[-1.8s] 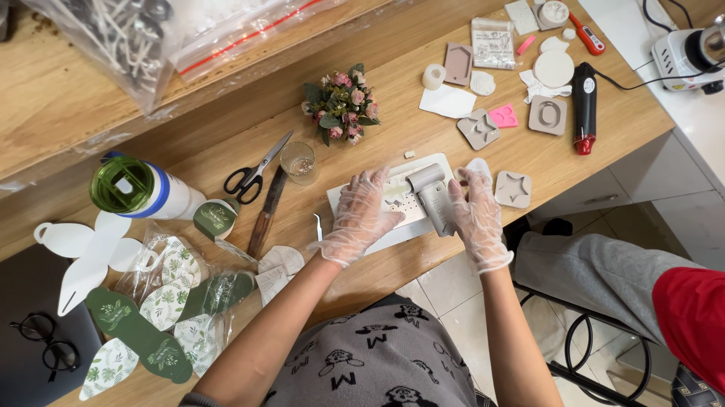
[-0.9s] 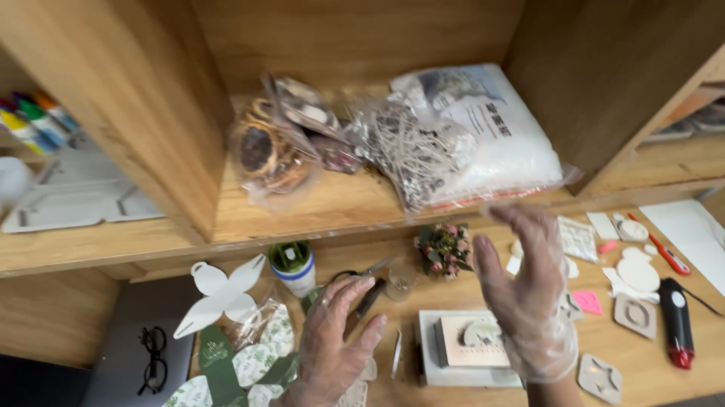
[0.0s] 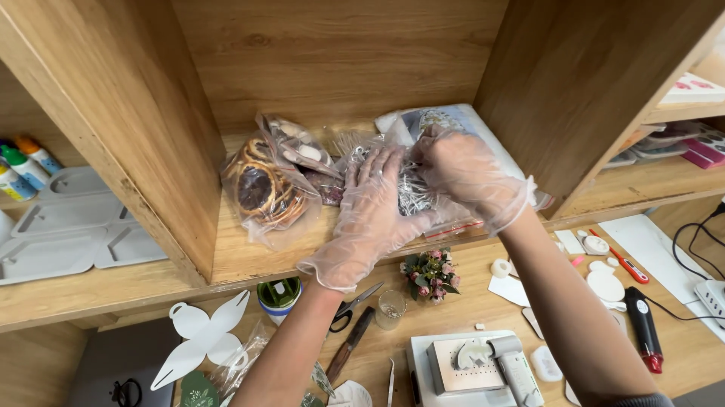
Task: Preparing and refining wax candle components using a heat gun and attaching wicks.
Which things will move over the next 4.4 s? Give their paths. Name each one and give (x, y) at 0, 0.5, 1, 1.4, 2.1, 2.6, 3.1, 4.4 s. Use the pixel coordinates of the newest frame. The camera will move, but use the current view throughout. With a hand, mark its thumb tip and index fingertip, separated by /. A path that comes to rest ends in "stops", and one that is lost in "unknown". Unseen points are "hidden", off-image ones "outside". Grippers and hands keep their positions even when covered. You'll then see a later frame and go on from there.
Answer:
white candle wick with metal tab: hidden (432, 155) (504, 208) (375, 363) (340, 389) (377, 339) (447, 406) outside
left hand: (437, 218)/(399, 148) (438, 223)/(400, 155) (435, 256)/(414, 198) (370, 358)/(372, 353) outside (373, 399)/(379, 391) (437, 393)/(437, 386) outside
right hand: (420, 169)/(424, 156) (438, 175)/(438, 163) (509, 223)/(504, 211) (391, 380)/(389, 379) outside outside outside outside

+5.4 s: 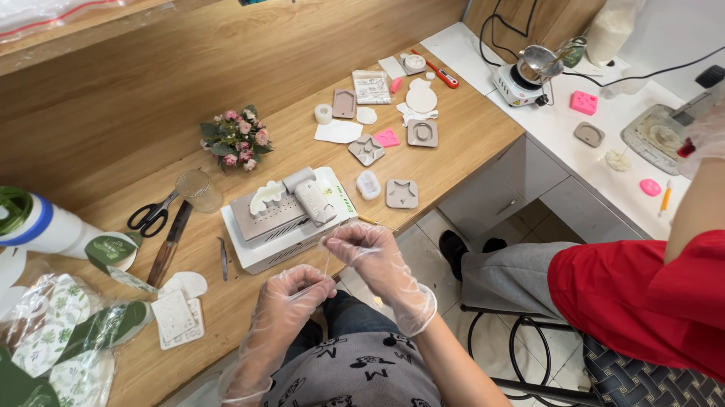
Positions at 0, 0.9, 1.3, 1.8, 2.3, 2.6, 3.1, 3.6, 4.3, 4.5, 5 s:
white candle wick with metal tab: (328, 259) (308, 245) (318, 250) (310, 244) (310, 253) (316, 247) (301, 235) (305, 249) (303, 251) (309, 245) (288, 237)
left hand: (333, 288)/(331, 292) (317, 286)/(316, 291) (319, 293)/(318, 289) (306, 281)/(308, 276) (308, 289)/(310, 283) (306, 288)/(307, 281) (293, 278)/(298, 268) (295, 276)/(305, 272) (298, 280)/(306, 286) (304, 283)/(310, 288) (286, 273)/(295, 276)
right hand: (328, 249)/(326, 244) (331, 235)/(327, 225) (315, 259)/(313, 258) (304, 265)/(300, 264) (315, 243)/(314, 241) (329, 228)/(327, 225) (338, 226)/(332, 220) (306, 266)/(303, 259) (311, 243)/(310, 237) (321, 225)/(320, 218) (310, 242)/(303, 228)

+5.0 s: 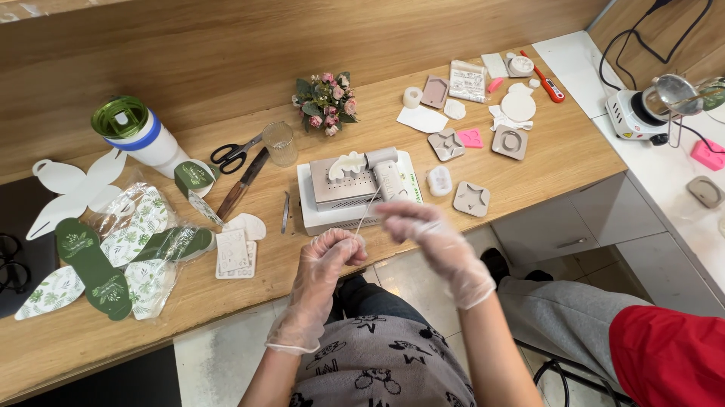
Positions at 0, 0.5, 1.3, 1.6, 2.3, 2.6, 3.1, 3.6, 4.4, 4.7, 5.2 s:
white candle wick with metal tab: (367, 211) (383, 202) (348, 238) (352, 248) (351, 294) (355, 293) (350, 296) (343, 302) (369, 259) (367, 246) (371, 262)
left hand: (357, 245)/(364, 251) (358, 251)/(361, 236) (345, 243)/(353, 238) (348, 244)/(353, 241) (350, 254)/(349, 256) (349, 256)/(347, 256) (355, 247)/(343, 264) (359, 244)/(342, 261) (348, 231)/(349, 247) (348, 231)/(353, 247) (338, 232)/(344, 251)
right hand: (388, 222)/(382, 207) (368, 224)/(368, 223) (353, 244)/(353, 232) (351, 247)/(353, 238) (358, 262)/(358, 268) (361, 264)/(365, 271) (355, 267)/(364, 271) (348, 261)/(360, 272) (353, 245)/(354, 241) stops

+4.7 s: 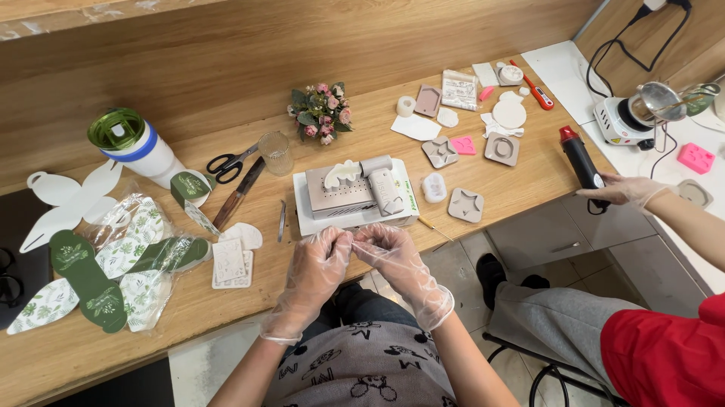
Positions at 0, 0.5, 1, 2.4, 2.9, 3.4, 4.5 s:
white candle wick with metal tab: (365, 251) (369, 266) (349, 245) (342, 280) (337, 237) (336, 231) (169, 115)
left hand: (346, 237)/(350, 251) (335, 238)/(342, 256) (349, 254)/(351, 243) (348, 269)/(348, 268) (321, 233)/(347, 228) (338, 235)/(345, 230) (206, 166)/(206, 168)
right hand: (347, 247)/(351, 243) (351, 249)/(350, 245) (351, 245)/(355, 252) (358, 222)/(355, 219) (343, 190)/(348, 188) (353, 171)/(340, 167) (383, 160)/(371, 164)

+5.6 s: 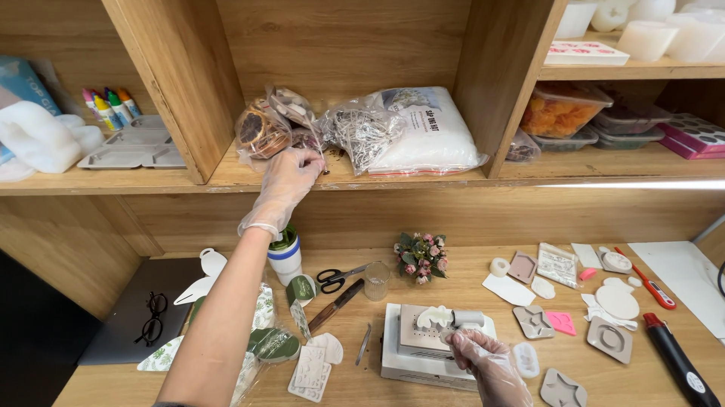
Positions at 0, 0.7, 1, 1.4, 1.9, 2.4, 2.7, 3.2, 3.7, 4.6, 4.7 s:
grey handheld heat gun: (470, 324) (470, 324) (470, 324) (470, 324) (470, 324) (470, 324) (470, 324) (470, 324) (470, 324) (496, 326) (491, 316)
clear plastic bag of candle wicks: (362, 132) (362, 132) (362, 132) (365, 126) (359, 128) (315, 73) (346, 99) (347, 126) hidden hidden hidden
left hand: (321, 165)/(322, 166) (316, 161)/(320, 150) (344, 164)/(346, 149) (368, 155)/(387, 129) (348, 164)/(358, 156) (300, 68)/(306, 66) (351, 93)/(340, 101) (364, 197)/(373, 168) outside/(364, 393) outside/(387, 390) outside/(384, 390)
right hand: (457, 337)/(452, 343) (454, 342)/(446, 347) (456, 344)/(448, 349) (465, 357)/(458, 359) (459, 354)/(450, 357) (466, 364)/(460, 367) (468, 363)/(463, 366) (554, 372)/(543, 359) outside/(525, 395) (489, 378)/(515, 363) (478, 373)/(502, 368)

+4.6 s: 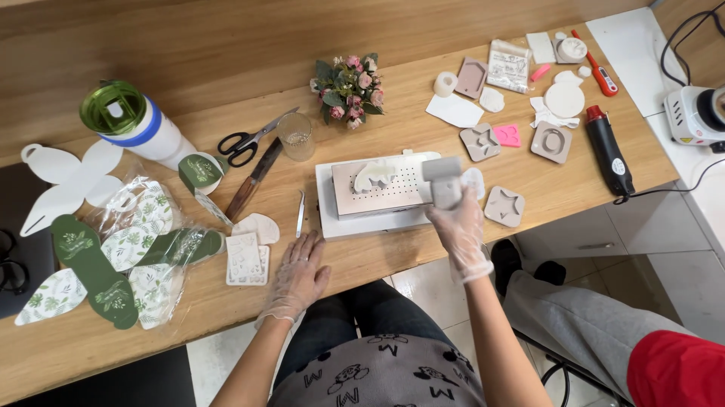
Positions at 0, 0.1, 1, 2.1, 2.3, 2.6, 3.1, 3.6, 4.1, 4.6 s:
grey handheld heat gun: (444, 181) (439, 176) (371, 144) (325, 166) (318, 177) (324, 168) (353, 157) (343, 162) (356, 158) (337, 183)
right hand: (426, 210)/(451, 188) (415, 211)/(439, 199) (394, 207)/(402, 197) (395, 210)/(404, 199) (385, 221)/(392, 207) (390, 218)/(397, 206) (411, 209)/(420, 201) (398, 212)/(405, 199) (406, 213)/(414, 199) (372, 227)/(377, 210)

